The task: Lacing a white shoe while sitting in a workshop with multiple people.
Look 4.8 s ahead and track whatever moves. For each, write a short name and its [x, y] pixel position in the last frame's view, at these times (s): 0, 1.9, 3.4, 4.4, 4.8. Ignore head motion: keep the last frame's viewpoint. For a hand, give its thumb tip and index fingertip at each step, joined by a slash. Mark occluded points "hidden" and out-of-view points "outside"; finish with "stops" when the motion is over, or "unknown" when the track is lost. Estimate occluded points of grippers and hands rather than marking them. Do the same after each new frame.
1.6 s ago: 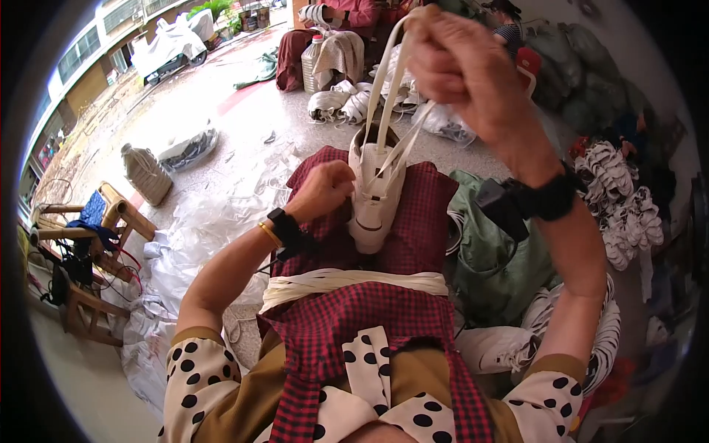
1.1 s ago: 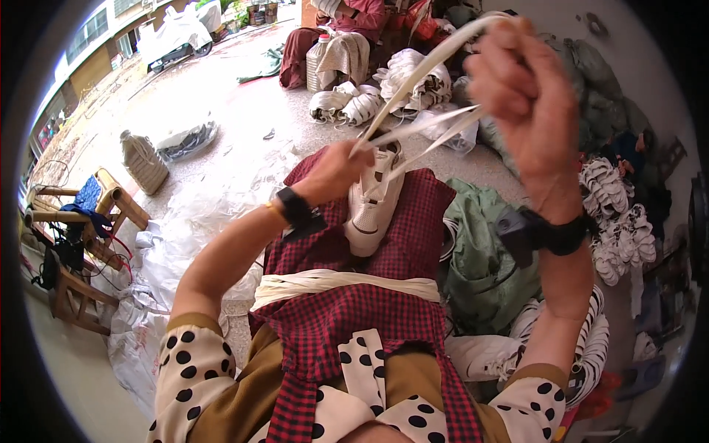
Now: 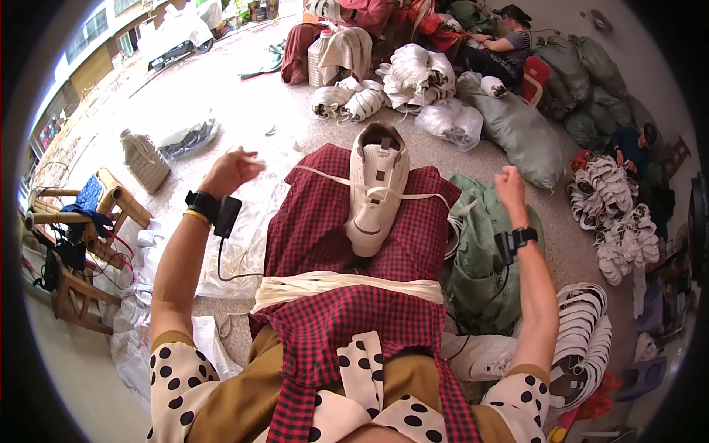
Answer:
flat white shoelace: [374, 192] [373, 199] [372, 207] [371, 202] [390, 205]
left hand: [239, 148]/[254, 156] [182, 166]/[185, 162] [342, 185]/[352, 181] [343, 188]/[349, 180] [361, 189]/[369, 180]
right hand: [500, 175]/[504, 170] [568, 215]/[569, 214] [401, 198]/[400, 193] [389, 188]/[396, 183] [402, 194]/[406, 181]

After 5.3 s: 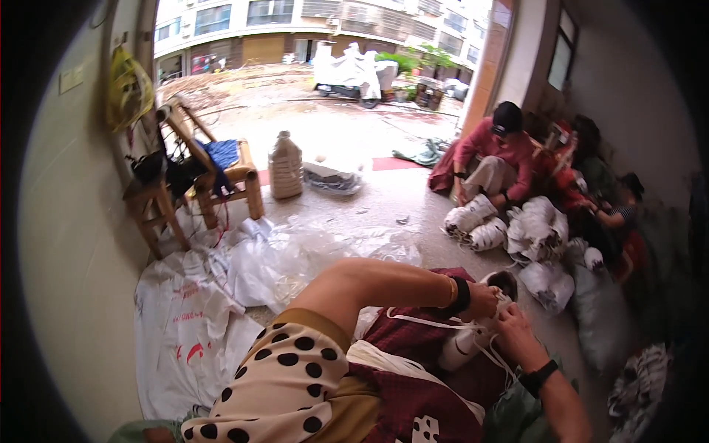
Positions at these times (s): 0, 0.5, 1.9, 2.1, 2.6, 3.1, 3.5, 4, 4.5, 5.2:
flat white shoelace: [471, 330] [466, 340] [474, 334] [476, 333] [473, 325] [477, 320] [481, 325] [486, 324] [482, 325] [478, 316]
left hand: [469, 316]/[480, 315] [478, 318]/[472, 314] [491, 315]/[489, 312] [492, 315]/[488, 311] [481, 287]/[475, 292] [409, 227]/[416, 210] [465, 326]/[464, 321] [468, 318]/[464, 310] [457, 311]/[458, 306] [433, 272]/[423, 272]
right hand: [503, 330]/[498, 321] [496, 314]/[497, 318] [488, 312]/[484, 314] [502, 312]/[500, 307] [505, 318]/[497, 317] [546, 355]/[549, 354] [493, 329]/[496, 329] [540, 329]/[537, 340] [479, 358]/[485, 351] [493, 340]/[499, 332]

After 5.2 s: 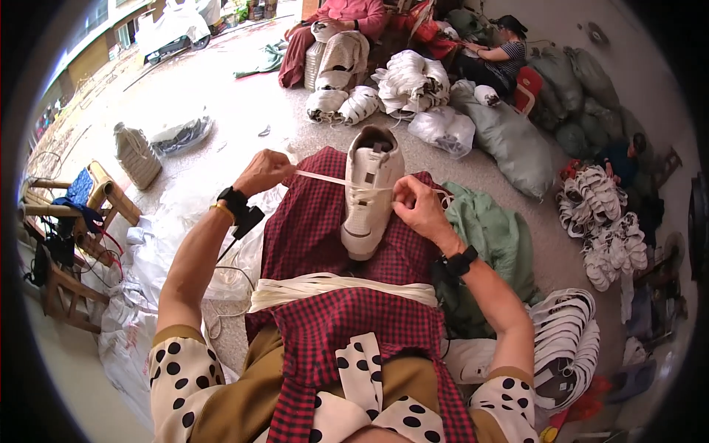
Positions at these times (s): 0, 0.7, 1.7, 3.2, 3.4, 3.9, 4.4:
left hand: [294, 168]/[285, 173] [358, 186]/[365, 164] [341, 185]/[354, 174] [183, 114]/[185, 106] [286, 144]/[297, 137] [344, 176]/[350, 172] [348, 179]/[355, 174]
right hand: [396, 206]/[399, 195] [398, 195]/[402, 188] [441, 195]/[443, 193] [488, 185]/[487, 181] [412, 185]/[413, 183] [397, 186]/[398, 184] [396, 188]/[404, 181]

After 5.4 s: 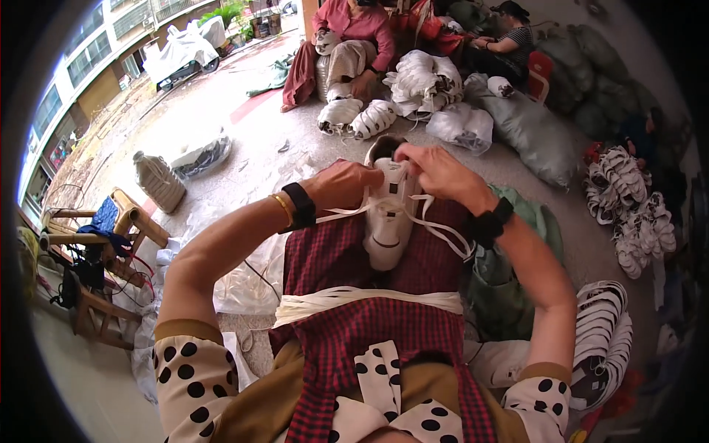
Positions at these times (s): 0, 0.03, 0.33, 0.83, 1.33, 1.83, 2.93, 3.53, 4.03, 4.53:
flat white shoelace: [391, 208] [392, 208] [390, 209] [418, 216] [411, 218] [399, 214] [392, 214] [416, 208] [397, 195] [407, 214]
left hand: [363, 189]/[374, 185] [361, 189]/[371, 185] [366, 188]/[377, 182] [419, 191]/[420, 184] [383, 186]/[380, 189] [381, 187]/[381, 184] [382, 182]/[383, 139] [400, 195]/[412, 152] [382, 174]/[391, 138] [397, 195]/[400, 188]
right hand: [417, 174]/[399, 162] [414, 172]/[397, 160] [376, 186]/[383, 173] [446, 186]/[453, 179] [400, 170]/[397, 156] [386, 160]/[388, 161] [389, 162]/[380, 145] [420, 190]/[414, 176] [459, 175]/[459, 170] [415, 200]/[418, 198]

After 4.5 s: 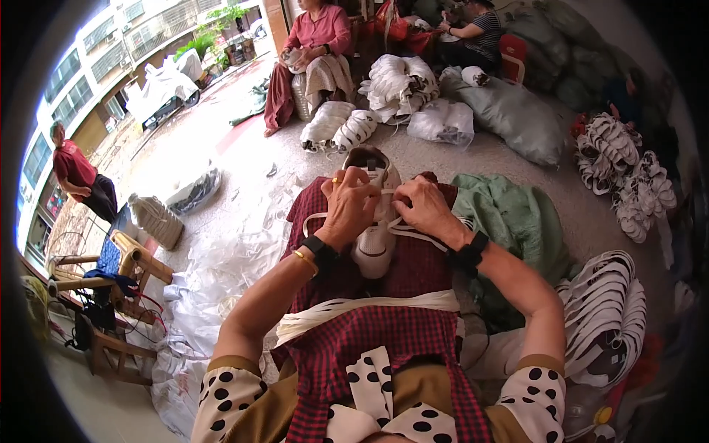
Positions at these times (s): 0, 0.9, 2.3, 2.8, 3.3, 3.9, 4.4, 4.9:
flat white shoelace: [390, 219] [390, 217] [388, 210] [370, 212] [372, 209] [373, 209] [363, 212] [364, 216]
left hand: [376, 202]/[379, 195] [380, 205]/[381, 201] [376, 194]/[371, 195] [337, 174]/[350, 197] [353, 180]/[354, 161] [362, 194]/[362, 159] [360, 195]/[365, 183] [359, 204]/[363, 191]
right hand: [396, 204]/[400, 202] [390, 200]/[388, 181] [408, 183]/[404, 189] [384, 195]/[385, 192] [382, 197]/[380, 201] [384, 197]/[387, 192] [384, 195]/[385, 193] [380, 205]/[381, 198]

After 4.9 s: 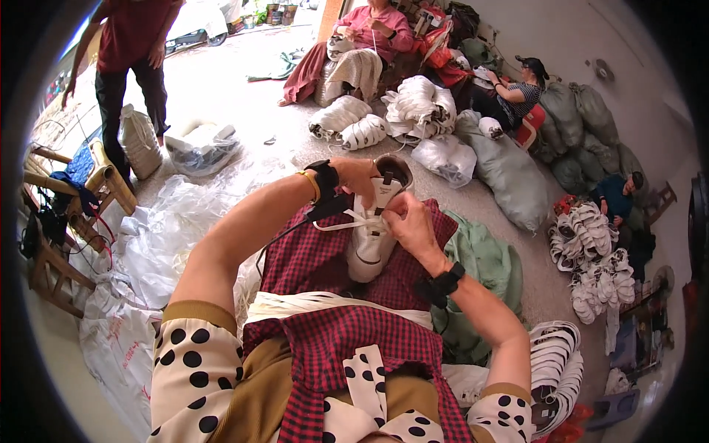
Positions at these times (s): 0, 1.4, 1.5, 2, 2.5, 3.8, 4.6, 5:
flat white shoelace: [367, 220] [349, 204] [349, 205] [356, 210] [380, 210] [378, 207] [368, 203] [380, 210]
left hand: [366, 208]/[371, 196] [211, 138]/[207, 137] [194, 133]/[188, 132] [311, 178]/[310, 170] [349, 207]/[349, 196] [348, 202]/[343, 195] [319, 190]/[314, 190] [369, 198]/[373, 174]
right hand: [386, 215]/[389, 209] [402, 193]/[392, 182] [403, 192]/[393, 181] [386, 216]/[384, 212] [469, 196]/[461, 205] [444, 213]/[441, 205] [403, 217]/[404, 202] [409, 213]/[397, 198]

